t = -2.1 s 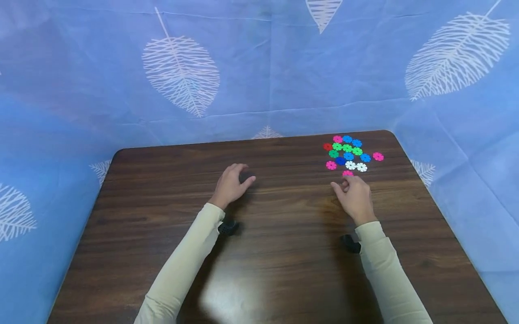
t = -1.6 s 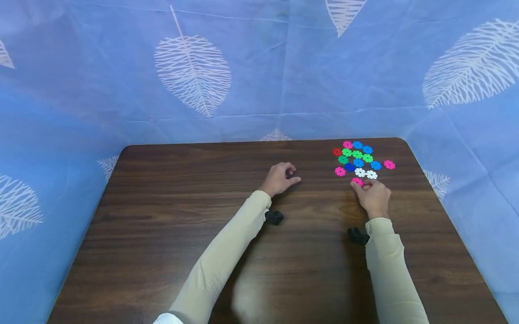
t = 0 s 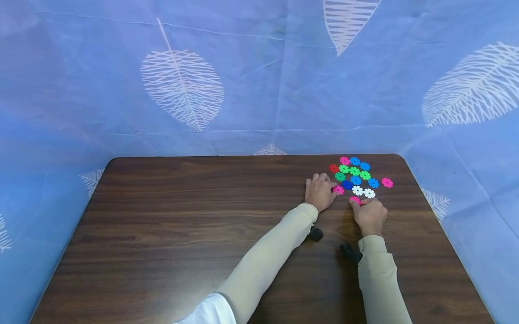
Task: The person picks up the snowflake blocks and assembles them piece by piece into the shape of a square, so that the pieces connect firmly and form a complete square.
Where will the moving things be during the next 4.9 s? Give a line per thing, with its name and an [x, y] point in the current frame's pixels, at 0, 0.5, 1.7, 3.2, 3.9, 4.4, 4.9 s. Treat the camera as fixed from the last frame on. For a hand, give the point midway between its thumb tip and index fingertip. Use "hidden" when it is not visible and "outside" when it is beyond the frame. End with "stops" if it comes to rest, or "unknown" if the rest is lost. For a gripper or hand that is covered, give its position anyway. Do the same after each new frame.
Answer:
pink snowflake block: [354, 201] [355, 203] [355, 212] [268, 231] [262, 236] stops
pink snowflake block: [338, 190] [336, 191] [254, 216] [252, 237] [246, 240] [249, 241] [249, 244]
left hand: [344, 189] [341, 191] [261, 212] [260, 234] [257, 237] [259, 239] [260, 241]
right hand: [363, 205] [363, 206] [367, 210] [281, 227] [273, 231] stops

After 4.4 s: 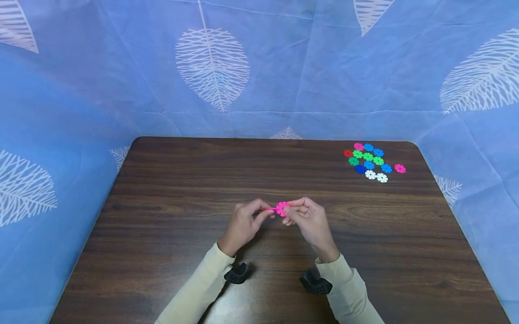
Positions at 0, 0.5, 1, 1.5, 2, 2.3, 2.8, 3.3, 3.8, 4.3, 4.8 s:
pink snowflake block: [283, 209] [282, 211] [275, 217] [262, 208] [259, 210] [256, 209] [253, 209] [252, 208] [252, 205] [254, 205] [259, 207]
pink snowflake block: [272, 210] [271, 212] [267, 218] [254, 209] [251, 211] [248, 210] [244, 210] [244, 210] [244, 208] [246, 207] [251, 209]
white snowflake block: [382, 177] [382, 177] [382, 177] [382, 177] [382, 177] [382, 177] [382, 177] [384, 179] [386, 184] [359, 188] [311, 195]
left hand: [278, 212] [280, 214] [287, 216] [273, 209] [270, 211] [267, 211] [263, 210] [262, 209] [263, 206] [264, 206] [269, 208]
right hand: [292, 207] [291, 209] [286, 213] [329, 205] [382, 185] [391, 177] [388, 178] [389, 182] [392, 184] [369, 187] [320, 194]

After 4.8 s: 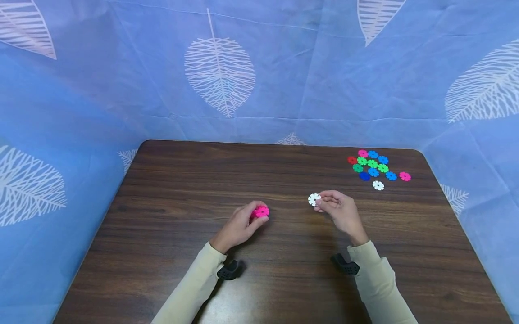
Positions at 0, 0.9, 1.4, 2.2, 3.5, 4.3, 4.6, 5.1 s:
pink snowflake block: [263, 212] [264, 217] [265, 218] [264, 221] [251, 220] [241, 220] stops
white snowflake block: [315, 200] [276, 216] [276, 216] [275, 221] [260, 219] [251, 219] stops
left hand: [272, 213] [276, 219] [277, 220] [278, 224] [266, 223] [258, 223] stops
right hand: [324, 199] [286, 217] [286, 218] [284, 223] [406, 183] [415, 174] [414, 176] [416, 185]

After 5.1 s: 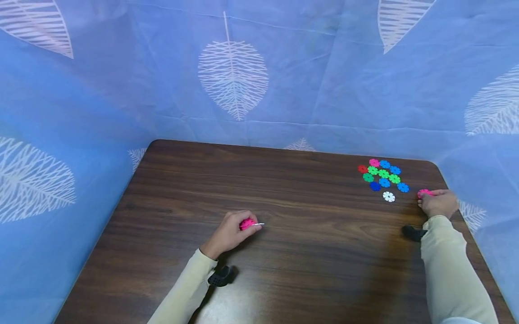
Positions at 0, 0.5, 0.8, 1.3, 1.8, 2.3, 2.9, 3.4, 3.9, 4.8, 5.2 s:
pink snowflake block: [247, 223] [251, 223] [255, 221] [259, 221] [263, 223] [263, 226] [267, 228] [268, 231] [262, 229] [252, 225] [252, 225]
white snowflake block: [259, 224] [262, 223] [265, 221] [270, 220] [274, 223] [274, 225] [278, 227] [277, 229] [269, 228] [259, 222] [260, 222]
pink snowflake block: [424, 193] [419, 200] [381, 204] [316, 214] [289, 220] [288, 223] [290, 225] [290, 228] [282, 225] [270, 218] [270, 218]
left hand: [264, 227] [268, 226] [271, 225] [275, 224] [280, 226] [280, 229] [284, 232] [291, 233] [284, 231] [275, 223] [275, 223]
right hand: [429, 197] [422, 200] [388, 203] [324, 212] [295, 219] [294, 222] [295, 225] [296, 227] [351, 212] [397, 194] [399, 195]

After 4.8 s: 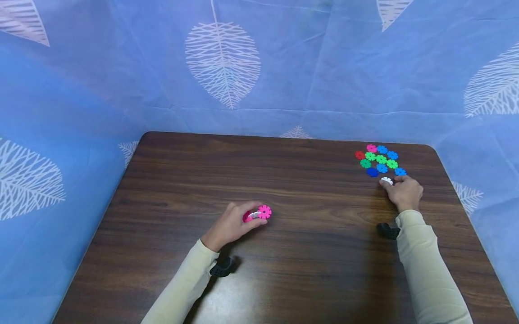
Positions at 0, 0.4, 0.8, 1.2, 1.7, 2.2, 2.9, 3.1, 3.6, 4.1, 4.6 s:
pink snowflake block: [248, 217] [249, 217] [250, 218] [249, 217] [253, 219] [255, 220] [255, 223] [257, 225] [258, 226] [261, 225] [264, 223]
white snowflake block: [255, 214] [256, 214] [256, 215] [256, 214] [259, 216] [263, 217] [263, 220] [264, 222] [265, 224] [268, 223] [272, 220]
pink snowflake block: [264, 212] [265, 211] [265, 211] [266, 212] [268, 214] [272, 215] [272, 218] [274, 220] [275, 222] [278, 222] [282, 217]
white snowflake block: [387, 181] [390, 182] [393, 186] [371, 192] [330, 199] [295, 211] [283, 214] [284, 216] [285, 218] [288, 218] [290, 212]
left hand: [271, 214] [271, 214] [272, 214] [272, 215] [275, 217] [279, 218] [280, 221] [281, 223] [282, 224] [286, 224] [290, 220]
right hand: [394, 181] [396, 181] [401, 183] [381, 191] [340, 199] [305, 211] [294, 216] [294, 218] [295, 220] [297, 221] [299, 213]

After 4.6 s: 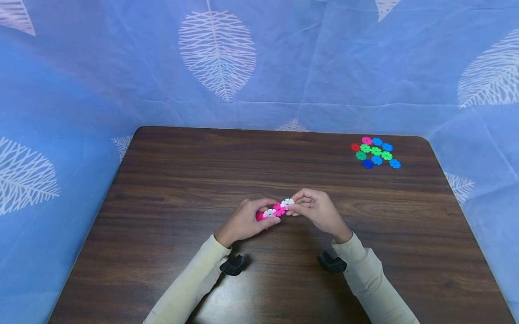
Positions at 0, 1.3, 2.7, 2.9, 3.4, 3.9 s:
pink snowflake block: [261, 216] [252, 227] [243, 223] [244, 223] [245, 224] [247, 226]
white snowflake block: [269, 213] [254, 216] [245, 214] [245, 213] [248, 215] [250, 215]
pink snowflake block: [279, 210] [251, 208] [242, 204] [242, 204] [244, 205] [248, 205]
white snowflake block: [287, 204] [251, 197] [242, 194] [242, 195] [244, 195] [249, 196]
blue snowflake block: [395, 164] [395, 164] [404, 167] [404, 170] [379, 180] [318, 190]
left hand: [287, 213] [261, 203] [249, 197] [248, 196] [250, 196] [255, 197]
right hand: [296, 205] [336, 174] [408, 169] [411, 171] [389, 180] [327, 191]

